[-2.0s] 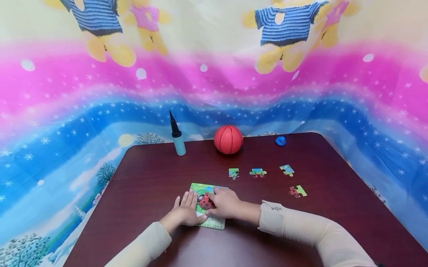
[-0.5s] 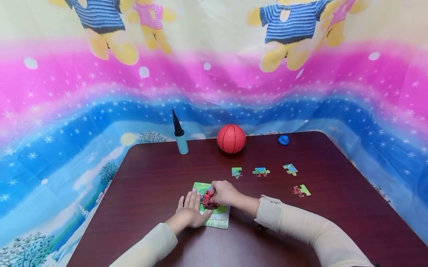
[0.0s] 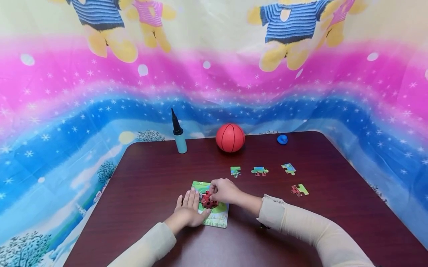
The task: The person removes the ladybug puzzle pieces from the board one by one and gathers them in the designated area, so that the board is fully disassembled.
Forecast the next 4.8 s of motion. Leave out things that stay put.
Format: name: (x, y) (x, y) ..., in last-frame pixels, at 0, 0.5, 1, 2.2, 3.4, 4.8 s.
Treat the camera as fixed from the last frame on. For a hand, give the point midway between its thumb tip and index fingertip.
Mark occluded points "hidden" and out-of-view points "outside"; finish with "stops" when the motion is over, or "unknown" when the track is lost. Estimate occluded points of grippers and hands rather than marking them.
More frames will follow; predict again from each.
red spotted puzzle piece: (209, 198) (223, 190) (248, 185) hidden (265, 188) (265, 188)
right hand: (213, 198) (227, 189) (254, 182) (258, 180) (208, 217) (194, 198)

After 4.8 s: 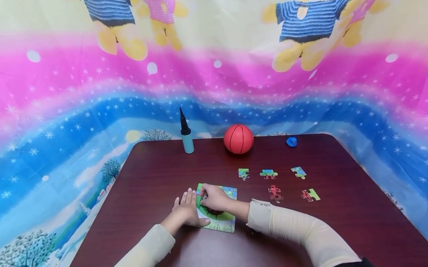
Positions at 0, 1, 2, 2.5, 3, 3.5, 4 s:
green puzzle piece with ladybug face: (203, 200) (206, 197) (244, 191) (245, 193) stops
right hand: (203, 201) (207, 192) (246, 189) (245, 190) (228, 209) (226, 225) (228, 220)

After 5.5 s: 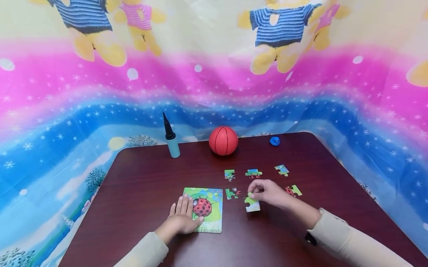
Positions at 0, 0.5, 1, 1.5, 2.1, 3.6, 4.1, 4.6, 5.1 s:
lime and white corner puzzle piece: (252, 204) (285, 204) (301, 211) (304, 211) hidden (303, 207) stops
right hand: (251, 196) (285, 195) (300, 203) (302, 204) (267, 187) (204, 226) (205, 225) (204, 221) (206, 219)

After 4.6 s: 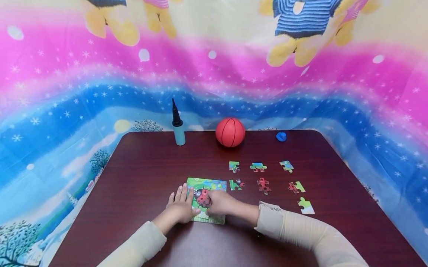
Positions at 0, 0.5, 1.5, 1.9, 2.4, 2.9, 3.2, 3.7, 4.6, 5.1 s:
green and white edge puzzle piece: (205, 216) (207, 213) (205, 210) (234, 200) (259, 199) (266, 202) (268, 203) stops
right hand: (209, 211) (211, 209) (213, 208) (238, 197) (265, 196) (273, 199) (274, 199) (274, 198) (238, 198) (194, 212)

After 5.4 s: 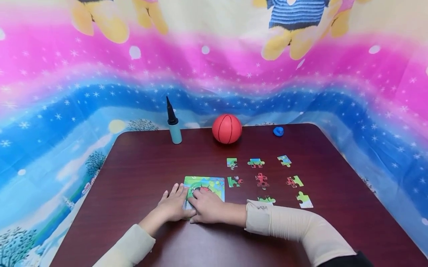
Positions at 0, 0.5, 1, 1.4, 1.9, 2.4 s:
green and white corner puzzle piece: (189, 213) (188, 213) (185, 212) (183, 208) (198, 202) (236, 198)
left hand: (193, 200) (190, 207) (188, 205) (185, 204) (183, 204) unknown
right hand: (191, 212) (192, 209) (191, 209) (186, 205) (200, 198) (237, 193)

